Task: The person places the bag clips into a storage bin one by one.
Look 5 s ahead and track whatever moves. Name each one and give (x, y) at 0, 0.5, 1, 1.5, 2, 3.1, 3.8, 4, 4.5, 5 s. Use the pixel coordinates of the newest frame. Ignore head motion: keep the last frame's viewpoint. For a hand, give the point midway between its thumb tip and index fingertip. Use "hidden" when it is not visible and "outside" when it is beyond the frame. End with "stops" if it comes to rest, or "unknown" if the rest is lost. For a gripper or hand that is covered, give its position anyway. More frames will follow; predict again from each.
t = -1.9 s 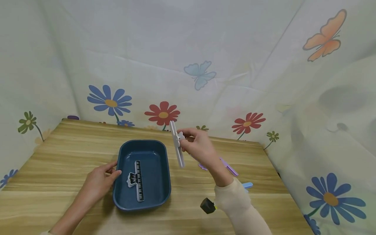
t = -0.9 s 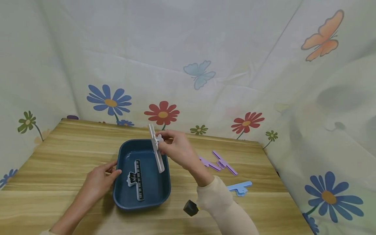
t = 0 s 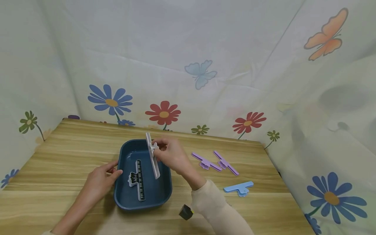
white piano-pattern bag clip: (153, 155) (151, 162) (151, 166) (151, 169) (151, 170) (147, 174) stops
right hand: (150, 147) (148, 154) (148, 158) (147, 161) (147, 162) (144, 156) (141, 145) (142, 143) (152, 143) (168, 143)

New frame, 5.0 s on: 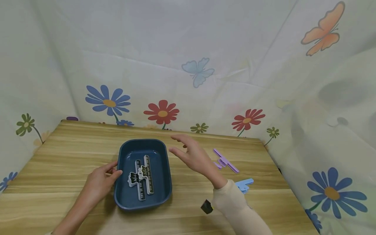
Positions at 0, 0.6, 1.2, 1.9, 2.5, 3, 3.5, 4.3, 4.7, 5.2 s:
right hand: (167, 143) (188, 145) (206, 145) (220, 147) (221, 150) (219, 152) (215, 154) (216, 159) stops

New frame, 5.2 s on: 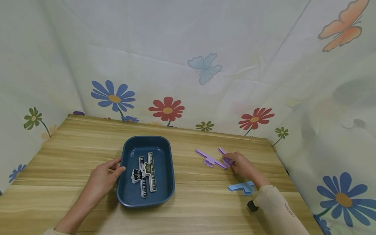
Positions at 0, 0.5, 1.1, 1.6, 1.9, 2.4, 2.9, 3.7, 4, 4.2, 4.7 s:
purple bag clip: (229, 160) (228, 160) (232, 159) (233, 156) (234, 154) (237, 152) (238, 147) (233, 144) (230, 144) (227, 144) (221, 143)
right hand: (223, 159) (223, 159) (226, 153) (228, 149) (228, 147) (231, 145) (232, 139) (227, 137) (224, 136) (221, 136) (215, 136)

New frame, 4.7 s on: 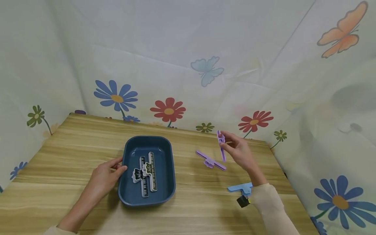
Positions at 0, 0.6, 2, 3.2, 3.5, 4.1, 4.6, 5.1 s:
purple bag clip: (222, 144) (214, 145) (183, 149) (163, 154) (161, 156) (161, 163) (161, 165) (158, 167)
right hand: (216, 138) (208, 138) (178, 141) (158, 145) (157, 148) (157, 155) stops

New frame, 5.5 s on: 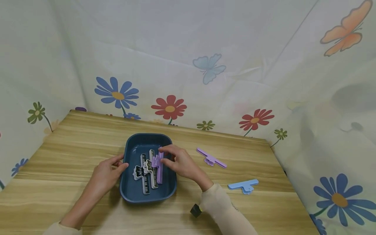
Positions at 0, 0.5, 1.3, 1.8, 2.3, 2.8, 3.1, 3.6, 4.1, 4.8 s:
right hand: (157, 155) (159, 151) (169, 146) (178, 145) (186, 144) (196, 144) (200, 144) (206, 145) (209, 146) (210, 147)

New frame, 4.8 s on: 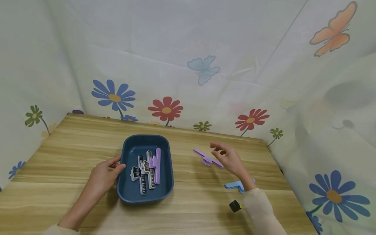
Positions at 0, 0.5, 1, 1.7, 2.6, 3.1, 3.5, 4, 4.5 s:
purple bag clip: (208, 159) (208, 159) (208, 159) (205, 155) (204, 156) (205, 158) (209, 158) (214, 155) (216, 151)
right hand: (206, 147) (208, 150) (206, 155) (202, 158) (201, 157) (199, 156) (203, 154) (206, 150) (209, 147)

